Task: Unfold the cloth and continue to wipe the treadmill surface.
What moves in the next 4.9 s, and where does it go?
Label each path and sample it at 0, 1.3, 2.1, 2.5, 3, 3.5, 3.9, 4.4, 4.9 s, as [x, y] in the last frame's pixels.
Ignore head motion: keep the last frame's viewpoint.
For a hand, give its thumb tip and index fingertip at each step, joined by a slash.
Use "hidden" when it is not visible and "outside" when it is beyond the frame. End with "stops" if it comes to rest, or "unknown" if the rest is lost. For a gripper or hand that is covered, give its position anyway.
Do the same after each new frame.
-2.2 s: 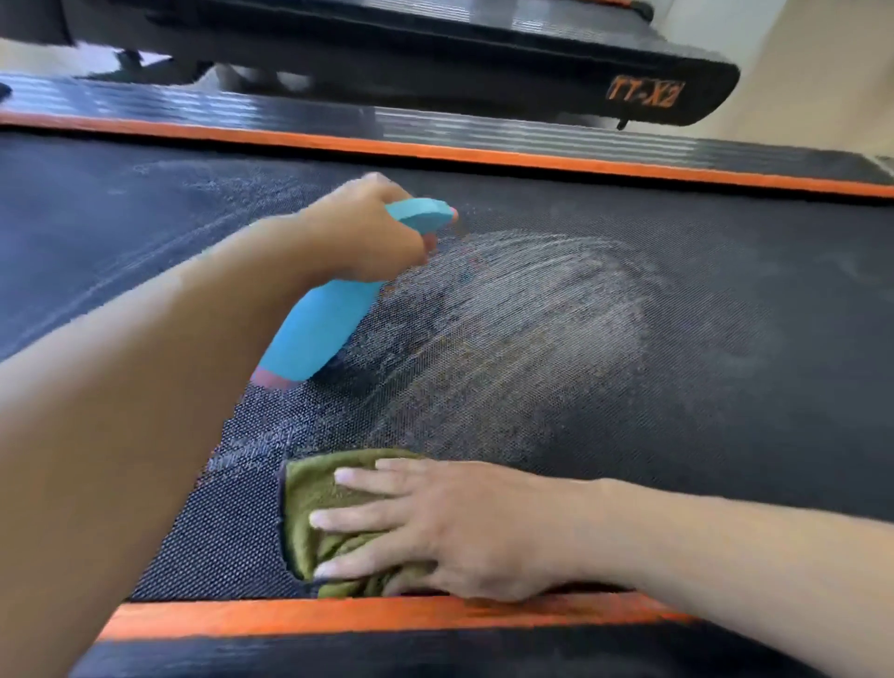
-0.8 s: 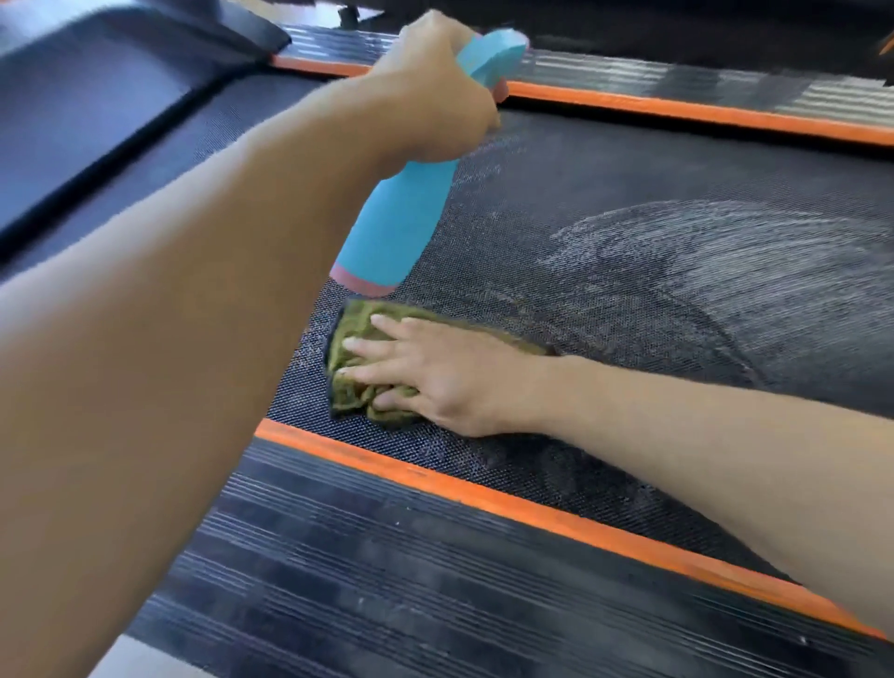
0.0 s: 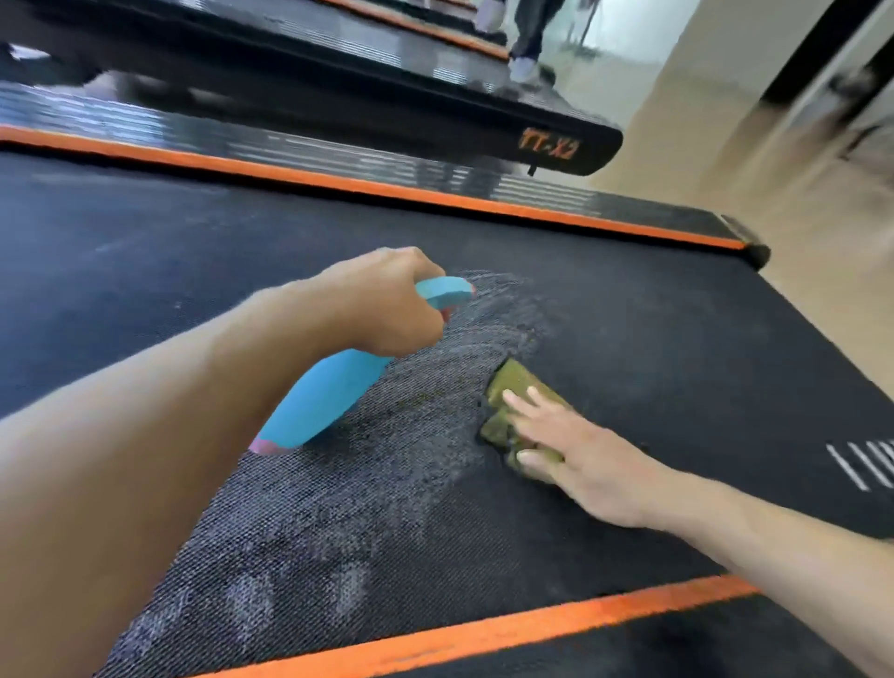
blue spray bottle with pink base: [352, 369] [511, 333] [372, 347] [348, 335] [383, 299] [414, 312] [464, 330] [461, 338] [538, 329]
olive green cloth: [528, 419] [618, 312] [462, 321] [411, 259] [482, 241] [557, 256] [576, 315] [549, 327] [617, 293]
left hand: [436, 315]/[442, 318] [570, 269]/[557, 280] [436, 272]/[426, 269] [405, 271]/[392, 281] [436, 238]/[425, 238] [477, 273]/[477, 272] [530, 293]/[535, 295] [537, 298]/[539, 292] [601, 273]/[586, 272]
right hand: [520, 452]/[497, 408] [608, 313]/[603, 297] [453, 329]/[446, 302] [401, 283]/[388, 256] [465, 242]/[463, 238] [548, 252]/[546, 242] [575, 318]/[561, 289] [549, 333]/[530, 303] [603, 298]/[601, 282]

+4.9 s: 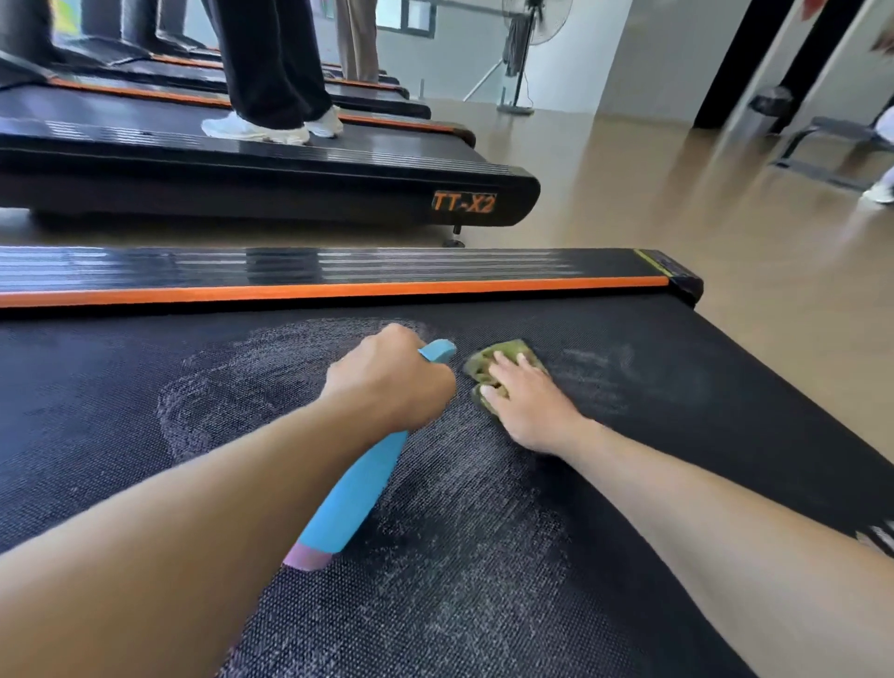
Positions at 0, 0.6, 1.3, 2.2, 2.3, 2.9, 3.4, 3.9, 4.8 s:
blue spray bottle with pink base: [366, 459] [341, 449] [344, 443] [258, 486] [164, 550] outside [59, 579] [397, 498] [426, 536]
olive green cloth: [503, 372] [464, 334] [413, 334] [367, 616] [386, 535] outside [374, 559] outside [594, 550]
left hand: [439, 369]/[429, 367] [423, 361]/[395, 368] [439, 363]/[410, 372] [355, 405]/[376, 382] [297, 496]/[325, 473] [81, 607]/[129, 564] [233, 495]/[247, 480] [481, 406]/[474, 407] [557, 497]/[549, 485]
right hand: [484, 383]/[486, 360] [449, 340]/[444, 329] [406, 358]/[393, 329] [390, 637]/[339, 589] [388, 560]/[352, 509] outside [376, 594]/[343, 541] outside/[412, 667] [578, 574]/[551, 510]

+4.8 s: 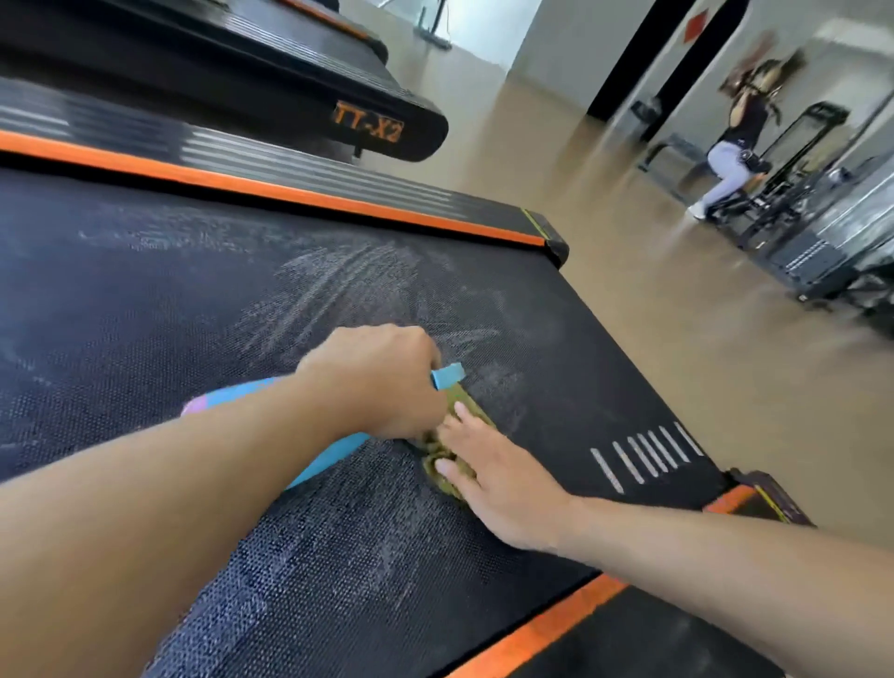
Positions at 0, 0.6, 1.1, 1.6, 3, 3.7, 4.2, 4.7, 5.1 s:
blue spray bottle with pink base: [310, 426] [321, 420] [438, 408] [445, 375] [445, 354] [445, 324] [442, 322] [442, 322] [451, 323]
olive green cloth: [455, 442] [445, 451] [507, 392] [485, 327] [513, 301] [515, 267] [465, 248] [458, 249] [541, 277]
left hand: [433, 394]/[427, 387] [425, 362]/[407, 362] [529, 331]/[488, 330] [516, 292]/[488, 308] [508, 292]/[480, 294] [495, 264]/[483, 270] [487, 268]/[488, 281] [491, 265]/[487, 274] [505, 264]/[500, 274]
right hand: [440, 460]/[425, 412] [436, 482]/[418, 431] [507, 405]/[495, 368] [464, 340]/[453, 339] [507, 309]/[500, 291] [512, 271]/[507, 265] [466, 264]/[455, 246] [456, 275]/[444, 257] [531, 279]/[531, 271]

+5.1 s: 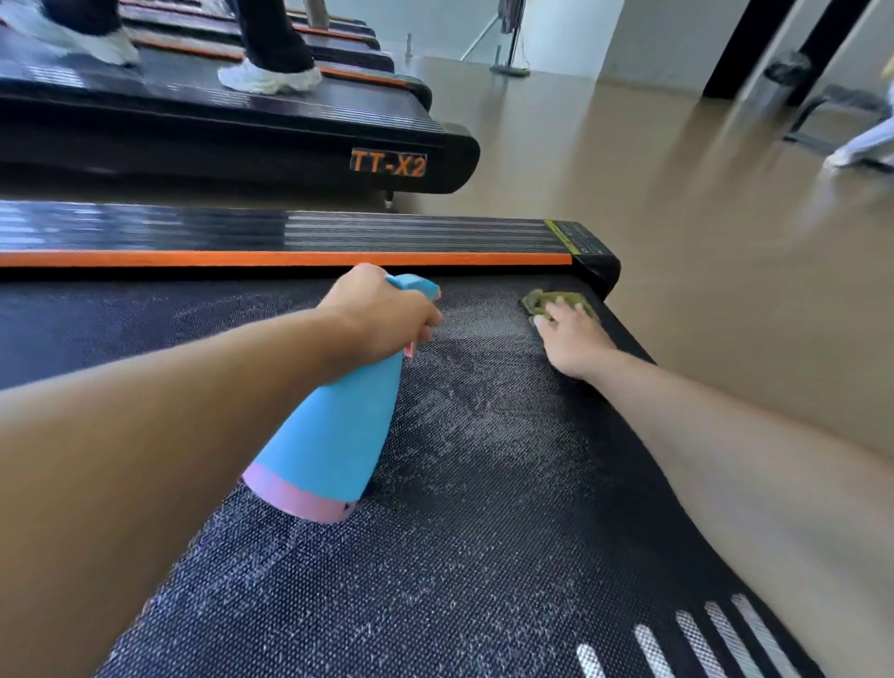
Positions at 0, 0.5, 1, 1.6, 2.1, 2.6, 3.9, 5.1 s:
blue spray bottle with pink base: [346, 408] [331, 459] [134, 603] [420, 528] [493, 484] [487, 472] [474, 471] [403, 482]
olive green cloth: [559, 309] [543, 432] [575, 441] [703, 434] [659, 407] [649, 394] [620, 351] [467, 343]
left hand: [431, 310]/[432, 325] [439, 369]/[439, 366] [344, 522]/[349, 514] [553, 439]/[543, 443] [595, 396]/[579, 399] [586, 376]/[547, 368] [573, 364]/[546, 374] [429, 362]/[436, 377]
right hand: [539, 316]/[546, 302] [537, 456]/[537, 413] [563, 466]/[554, 438] [695, 443]/[702, 430] [639, 420]/[644, 391] [650, 405]/[657, 379] [623, 360]/[621, 356] [460, 367]/[449, 338]

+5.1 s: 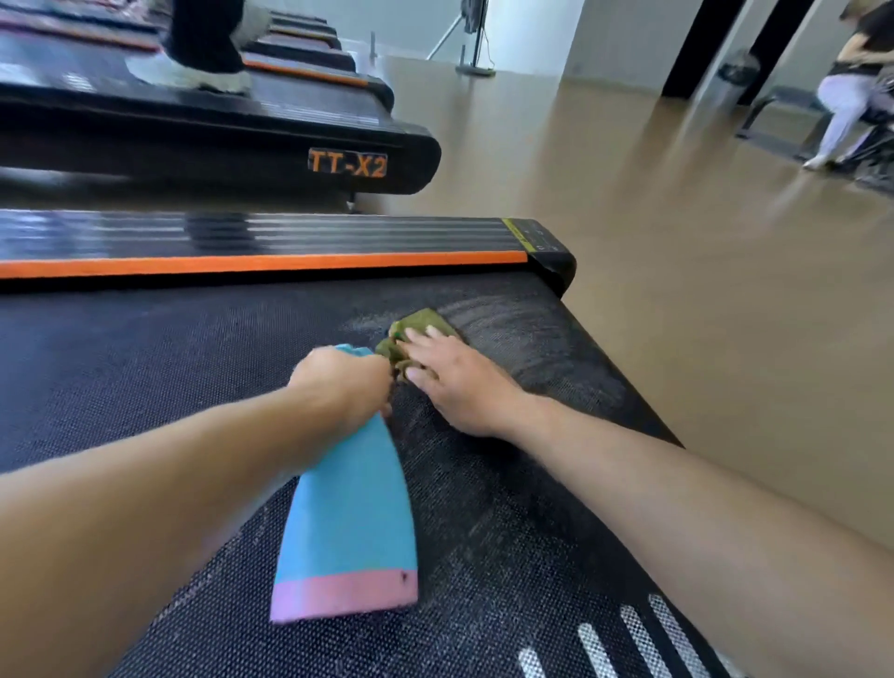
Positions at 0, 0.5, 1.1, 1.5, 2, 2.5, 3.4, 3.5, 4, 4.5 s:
blue spray bottle with pink base: [349, 489] [390, 394] [380, 393] [118, 374] [18, 433] [21, 435] [52, 431] [58, 428] [96, 422] [117, 427]
olive green cloth: [418, 343] [534, 303] [457, 288] [446, 292] [365, 376] [394, 419] [462, 338] [438, 328] [441, 305] [432, 314]
left hand: [374, 364]/[382, 379] [428, 279]/[428, 296] [404, 281]/[397, 298] [168, 235]/[183, 255] [89, 272]/[95, 295] [94, 273]/[99, 292] [167, 287]/[155, 310] [181, 287]/[159, 313] [222, 304]/[187, 327] [229, 312]/[214, 331]
right hand: [410, 368]/[400, 339] [511, 305]/[518, 299] [441, 304]/[437, 294] [420, 300]/[433, 284] [378, 387]/[400, 359] [353, 438]/[349, 380] [424, 324]/[445, 306] [380, 319]/[394, 296] [415, 295]/[429, 280] [396, 302]/[411, 285]

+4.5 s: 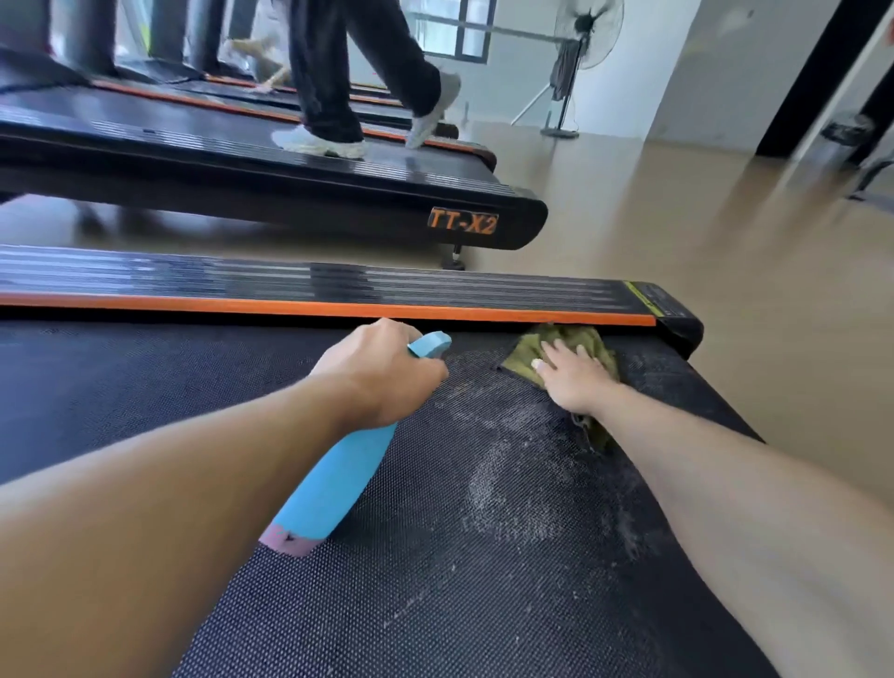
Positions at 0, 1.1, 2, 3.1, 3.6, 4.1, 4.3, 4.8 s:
blue spray bottle with pink base: [349, 450] outside outside [543, 613] [595, 587] [583, 555] [571, 551] [569, 508]
olive green cloth: [567, 372] outside outside outside [794, 647] [748, 479] [726, 443] [661, 399]
left hand: [438, 362]/[424, 377] [290, 652]/[307, 593] outside [716, 598]/[696, 571] [751, 535]/[729, 534] [714, 483]/[681, 496] [697, 472]/[665, 484] [665, 415]/[643, 427]
right hand: [537, 358]/[545, 342] outside outside outside [734, 652]/[691, 580] [697, 479]/[678, 442] [715, 439]/[701, 414] [637, 402]/[617, 378]

